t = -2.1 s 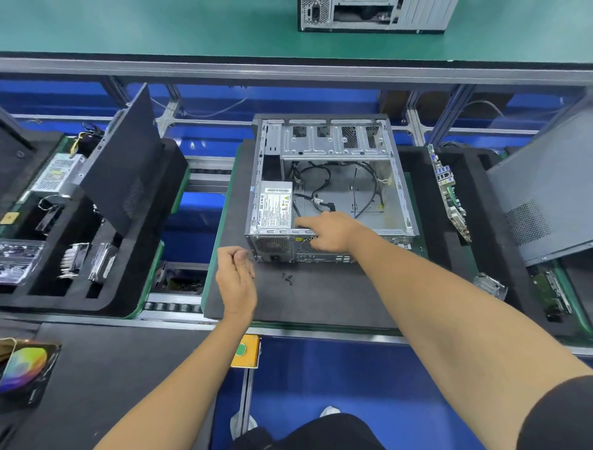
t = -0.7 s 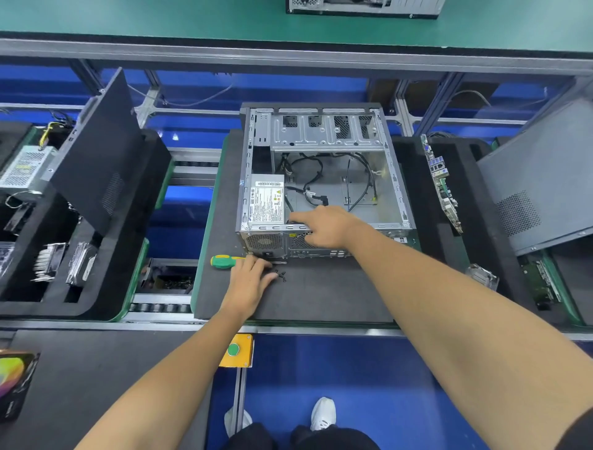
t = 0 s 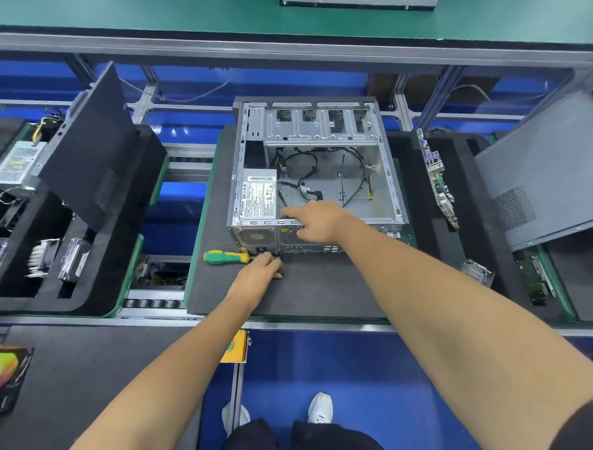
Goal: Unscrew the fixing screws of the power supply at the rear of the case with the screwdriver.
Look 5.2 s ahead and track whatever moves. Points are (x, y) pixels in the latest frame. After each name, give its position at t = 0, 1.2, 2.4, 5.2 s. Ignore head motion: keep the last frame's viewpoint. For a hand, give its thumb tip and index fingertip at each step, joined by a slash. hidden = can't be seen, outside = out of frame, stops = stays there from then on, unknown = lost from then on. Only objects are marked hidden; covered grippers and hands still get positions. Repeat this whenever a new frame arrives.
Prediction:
left hand: (275, 274)/(279, 271) (264, 274)/(268, 258) (272, 259)/(274, 271) (364, 277)/(372, 269)
right hand: (300, 227)/(280, 214) (302, 228)/(281, 215) (303, 229)/(287, 215) (328, 206)/(332, 217)

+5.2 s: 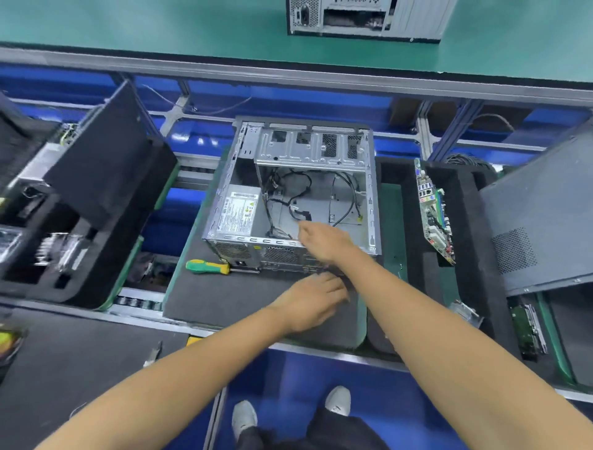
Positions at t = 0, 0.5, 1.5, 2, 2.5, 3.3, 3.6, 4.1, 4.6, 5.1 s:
green motherboard: (434, 212) (434, 212) (434, 212) (434, 212) (434, 212) (434, 211) (448, 207) (470, 194) (475, 214) (478, 218)
black cooling fan: hidden hidden (481, 248) (479, 276) (476, 284) (473, 281) (473, 281) (473, 281) (473, 281) hidden
silver finned heatsink: (466, 314) (466, 314) (466, 314) (451, 314) (453, 316) (458, 321) (466, 323) stops
left hand: (329, 305)/(341, 298) (281, 234)/(281, 230) (453, 249)/(452, 242) (469, 262)/(473, 259) (449, 290)/(460, 285) (433, 232)/(424, 220) (450, 204)/(453, 198) (487, 229)/(488, 224) (482, 253)/(486, 237) (383, 193)/(382, 184)
right hand: (303, 230)/(307, 240) (316, 225)/(316, 229) (463, 276)/(477, 245) (460, 321)/(465, 304) (452, 320)/(468, 304) (454, 312)/(458, 287) (465, 252)/(470, 229) (496, 196)/(487, 200) (505, 222)/(518, 222) (399, 194)/(402, 183)

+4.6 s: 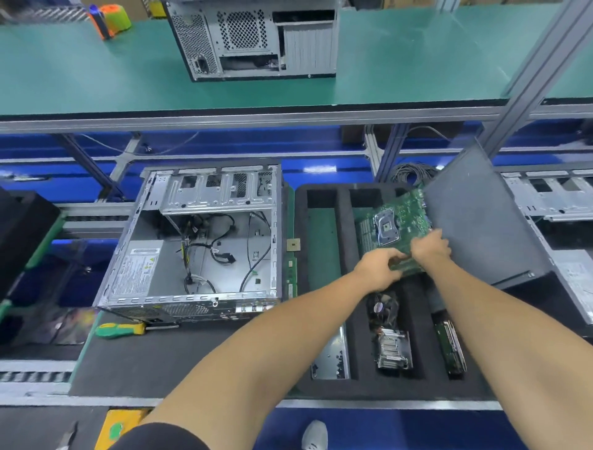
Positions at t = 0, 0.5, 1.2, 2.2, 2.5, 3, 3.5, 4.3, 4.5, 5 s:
green and yellow screwdriver: (132, 328) (132, 328) (161, 319) (174, 321) (174, 327) (177, 326) (194, 348) (190, 345) (188, 344) (186, 340)
left hand: (394, 276)/(399, 258) (280, 233)/(281, 223) (132, 343)/(120, 324) (130, 340)/(132, 313) (130, 338)/(131, 313) (134, 335)/(134, 311) (143, 336)/(149, 327) (140, 329)/(146, 336) (141, 320)/(138, 328) (144, 319)/(144, 327)
right hand: (418, 239)/(432, 236) (302, 230)/(304, 218) (171, 310)/(146, 264) (173, 309)/(137, 273) stops

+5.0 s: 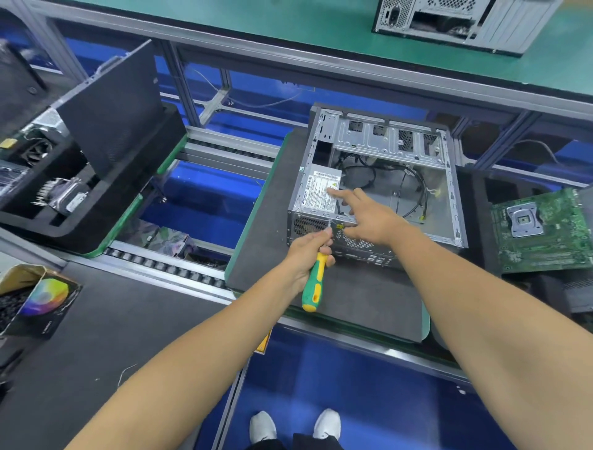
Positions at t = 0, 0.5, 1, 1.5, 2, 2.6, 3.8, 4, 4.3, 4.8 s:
right hand: (344, 232)/(327, 190) (344, 227)/(335, 185) (344, 244)/(359, 235) (318, 286)/(306, 295) (324, 282)/(305, 282) (317, 278)/(304, 286) (314, 276)/(325, 287) (315, 268)/(321, 287) (321, 280)/(306, 282) (319, 278)/(300, 282)

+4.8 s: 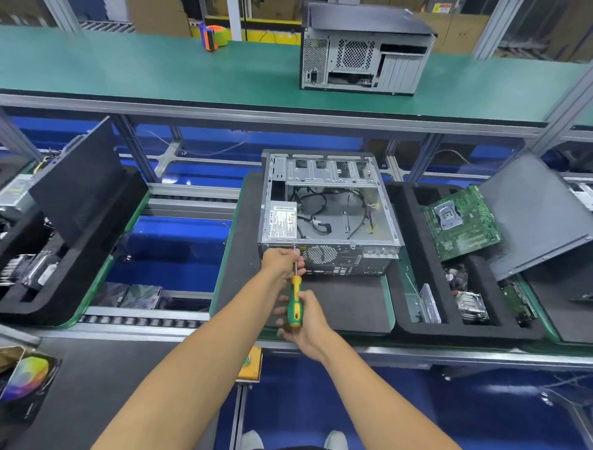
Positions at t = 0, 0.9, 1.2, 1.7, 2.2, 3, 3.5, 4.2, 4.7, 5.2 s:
green and yellow screwdriver: (296, 289) (298, 289) (297, 286) (296, 290) (302, 288) (300, 289) (301, 289) (300, 288) (305, 291) (308, 302)
left hand: (297, 254)/(299, 256) (301, 256)/(304, 255) (301, 255)/(302, 258) (300, 255)/(304, 255) (300, 259)/(304, 255) (296, 258)/(301, 257) (301, 261)/(298, 254) (303, 260)/(298, 258) (298, 248)/(301, 253) (288, 267)/(292, 271)
right hand: (294, 295)/(278, 302) (294, 298)/(286, 303) (288, 294)/(297, 304) (287, 297)/(300, 302) (302, 298)/(281, 307) (299, 296)/(286, 302) (296, 295)/(290, 299) (297, 294)/(289, 300) (304, 296)/(295, 305) (310, 310)/(302, 319)

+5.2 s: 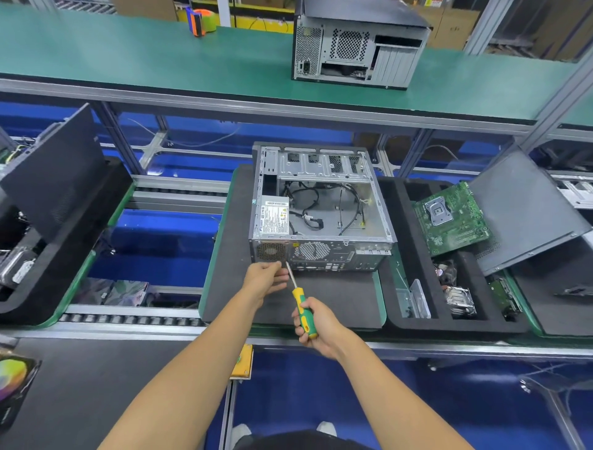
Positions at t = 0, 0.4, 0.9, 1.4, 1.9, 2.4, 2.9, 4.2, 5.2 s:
green and yellow screwdriver: (300, 300) (305, 309) (291, 307) (274, 299) (281, 299) (285, 324) (286, 323) (286, 323) (287, 333)
left hand: (280, 263)/(284, 268) (278, 286)/(274, 285) (271, 282)/(273, 291) (276, 290)/(280, 296) (283, 289)/(281, 296) (288, 318)/(286, 316) (289, 315)/(289, 315) (289, 315)/(288, 313) (294, 329)/(280, 322)
right hand: (303, 307)/(295, 318) (305, 317)/(299, 327) (292, 315)/(285, 324) (295, 288)/(302, 289) (299, 244)/(289, 236) (304, 261)/(300, 261) (307, 265)/(308, 263) (307, 268)/(311, 269) (306, 270)/(309, 270)

